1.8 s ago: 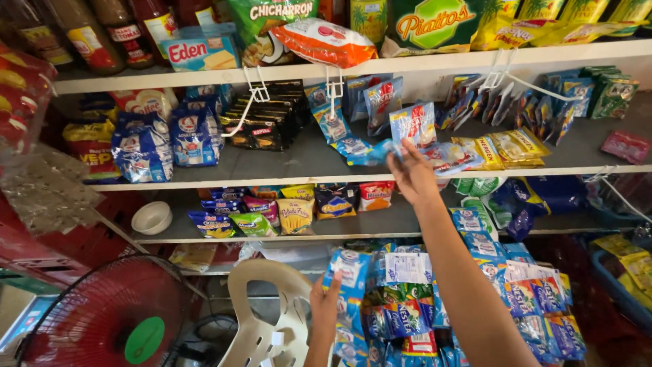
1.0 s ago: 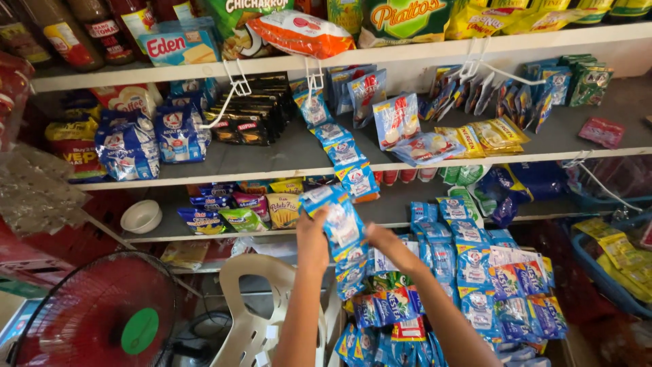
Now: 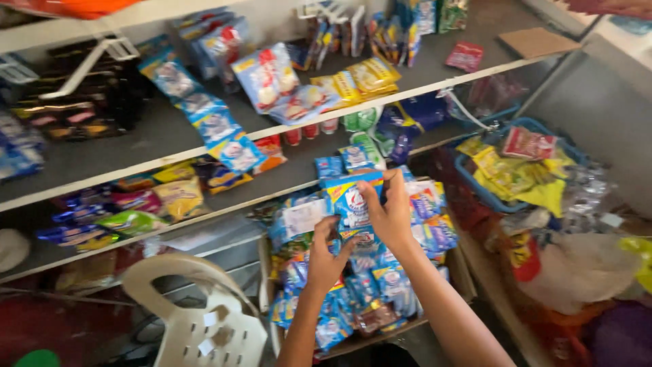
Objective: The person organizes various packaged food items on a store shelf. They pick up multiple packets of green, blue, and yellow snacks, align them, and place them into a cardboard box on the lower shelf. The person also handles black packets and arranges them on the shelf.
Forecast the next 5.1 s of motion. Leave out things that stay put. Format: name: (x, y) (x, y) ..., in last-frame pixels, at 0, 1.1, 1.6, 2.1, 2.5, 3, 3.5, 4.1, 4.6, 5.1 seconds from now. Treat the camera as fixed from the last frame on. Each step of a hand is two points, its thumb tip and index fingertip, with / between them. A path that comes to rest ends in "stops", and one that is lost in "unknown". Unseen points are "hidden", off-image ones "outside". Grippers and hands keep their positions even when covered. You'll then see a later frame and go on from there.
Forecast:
blue Bear Brand sachet strip: (354, 212) (356, 206) (371, 225) (343, 228) stops
blue Bear Brand sachet strip: (204, 112) (204, 112) (204, 112) (204, 112) (194, 129) (192, 180) (186, 205) (187, 205) (202, 209) (182, 223)
left hand: (357, 241)/(336, 219) (381, 254)/(347, 215) (363, 268)/(355, 242) (256, 203)/(253, 193) (208, 199)/(199, 193) (230, 256)/(226, 245) (218, 286)/(223, 270) (217, 278)/(217, 260) (222, 285)/(224, 268) (173, 252)/(207, 236)
right hand: (362, 184)/(375, 183) (351, 226)/(344, 196) (372, 234)/(362, 198) (269, 180)/(267, 163) (239, 185)/(245, 187) (244, 209)/(235, 216) (218, 235)/(217, 233) (259, 225)/(252, 227) (216, 198)/(217, 195) (221, 271)/(217, 262)

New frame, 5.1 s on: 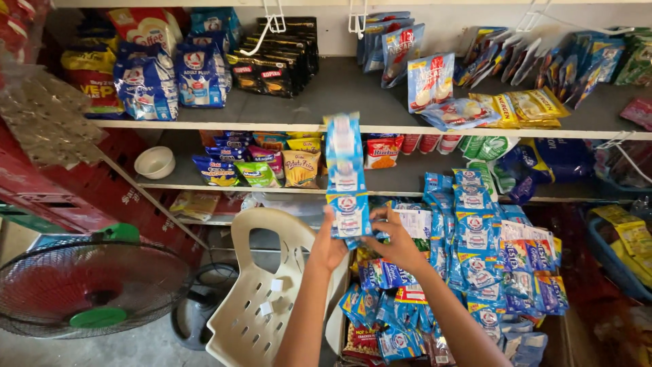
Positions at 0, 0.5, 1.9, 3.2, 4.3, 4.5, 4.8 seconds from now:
blue Bear Brand sachet strip: (346, 183) (352, 247) (399, 233) (555, 207) (492, 219) (495, 233) (495, 233)
left hand: (326, 207)/(352, 204) (328, 234)/(351, 234) (383, 239)/(377, 234) (548, 221)/(526, 181) (480, 240)/(456, 223) (464, 215)/(450, 208) (443, 188)/(440, 182)
right hand: (364, 239)/(364, 230) (372, 248)/(359, 222) (425, 196)/(411, 198) (550, 216)/(549, 199) (498, 221)/(502, 202) (503, 181)/(495, 157) (476, 154)/(469, 135)

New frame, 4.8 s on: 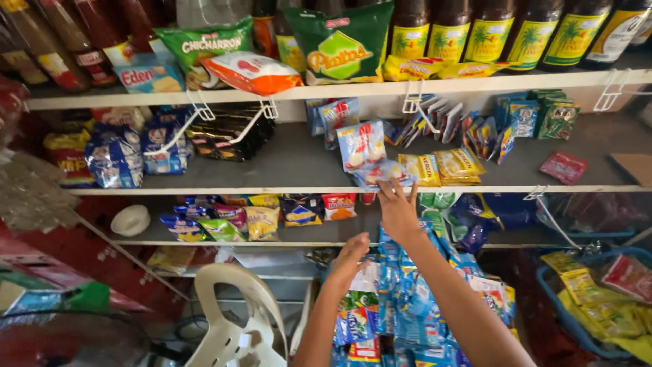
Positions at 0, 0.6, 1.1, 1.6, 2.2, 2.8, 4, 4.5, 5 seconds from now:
light blue Nescafe sachet strip: (362, 146) (329, 196) (328, 212) (319, 203) (326, 215) (323, 221) (319, 242) (311, 314) (333, 270)
left hand: (361, 242)/(366, 235) (307, 277)/(297, 249) (292, 339)/(305, 310) (288, 291)/(302, 289) (295, 333)/(302, 326) (300, 303)/(304, 291) (296, 298)/(302, 281) (280, 323)/(291, 308) (308, 309)/(312, 286)
right hand: (386, 211)/(379, 194) (322, 300)/(313, 290) (335, 252)/(335, 246) (327, 313)/(326, 306) (328, 251)/(330, 244) (342, 323)/(340, 319) (337, 309)/(335, 300) (317, 268)/(316, 256) (343, 288)/(345, 244)

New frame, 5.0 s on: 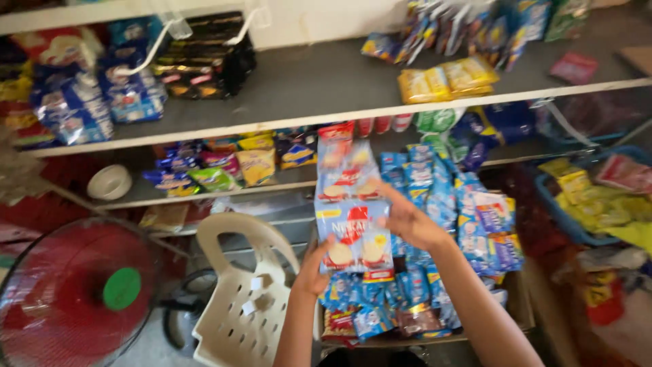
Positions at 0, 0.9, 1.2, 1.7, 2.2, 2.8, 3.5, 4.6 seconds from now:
light blue Nescafe sachet strip: (351, 209) outside hidden hidden hidden hidden (495, 176) outside
left hand: (336, 249)/(334, 227) (402, 238)/(368, 228) (431, 219)/(426, 207) (517, 119)/(502, 97) (555, 14)/outside (455, 91)/(422, 84) (415, 207)/(386, 197) (442, 144)/(425, 137)
right hand: (377, 223)/(373, 178) (547, 149)/(543, 102) (566, 136)/(554, 100) (531, 154)/(497, 164) (479, 190)/(470, 179) (529, 170)/(516, 146) (438, 221)/(454, 187) (452, 134)/(442, 116)

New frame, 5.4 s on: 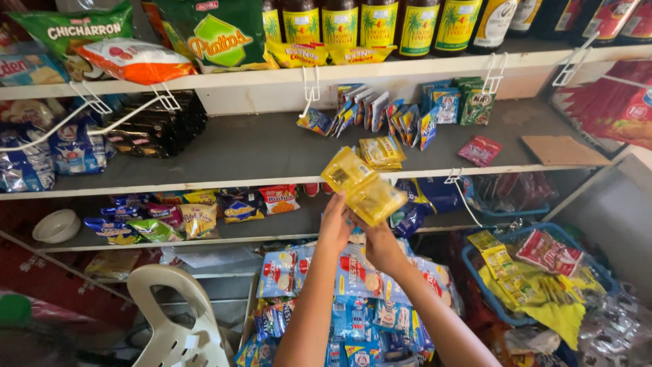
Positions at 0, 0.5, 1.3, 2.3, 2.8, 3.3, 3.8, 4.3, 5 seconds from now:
yellow Energen sachet strip: (365, 183) (365, 188) (363, 267) (359, 281) (367, 249) (342, 279) (347, 281) (347, 280) (346, 274)
left hand: (339, 192)/(348, 187) (367, 210)/(366, 201) (341, 318)/(343, 304) (348, 268)/(342, 247) (317, 270)/(314, 254) (361, 311)/(330, 267) (358, 319)/(330, 274) (344, 312)/(334, 278) (319, 295)/(330, 269)
right hand: (373, 240)/(354, 212) (389, 251)/(388, 232) (379, 223)/(369, 217) (396, 232)/(373, 231) (401, 233)/(393, 223) (420, 257)/(434, 250) (366, 272)/(370, 249) (385, 264)/(394, 242) (364, 287)/(370, 261)

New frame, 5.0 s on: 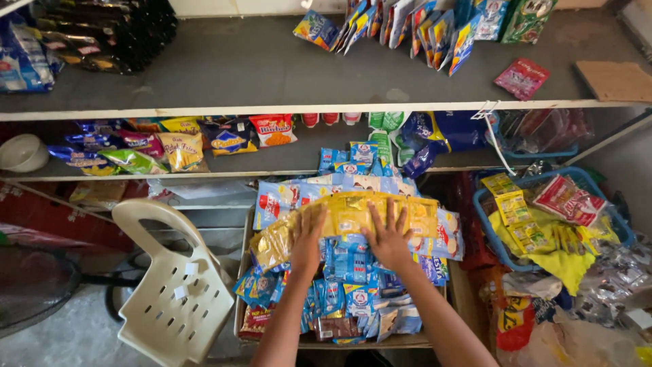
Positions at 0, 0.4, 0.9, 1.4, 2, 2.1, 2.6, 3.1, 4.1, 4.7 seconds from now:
yellow Energen sachet strip: (344, 217) (352, 212) (349, 216) (333, 228) (311, 228) (311, 228) hidden hidden hidden hidden
black Kopiko sachet strip: (110, 34) (110, 34) (110, 34) (110, 34) (110, 34) (110, 34) (106, 43) (94, 46) (103, 56) (98, 96)
left hand: (314, 236)/(327, 210) (302, 227)/(324, 204) (314, 243)/(324, 211) (298, 231)/(292, 208) (116, 134)/(103, 110) (100, 118)/(89, 95) (107, 120)/(113, 111) (102, 121)/(108, 107) (103, 123)/(109, 109) (26, 137)/(51, 132)
right hand: (362, 230)/(370, 204) (374, 228)/(383, 201) (380, 227)/(387, 200) (321, 230)/(319, 203) (140, 142)/(128, 113) (119, 127)/(108, 96) (88, 92)/(67, 61) (70, 77)/(41, 29) (85, 80)/(81, 68) (77, 113)/(88, 111)

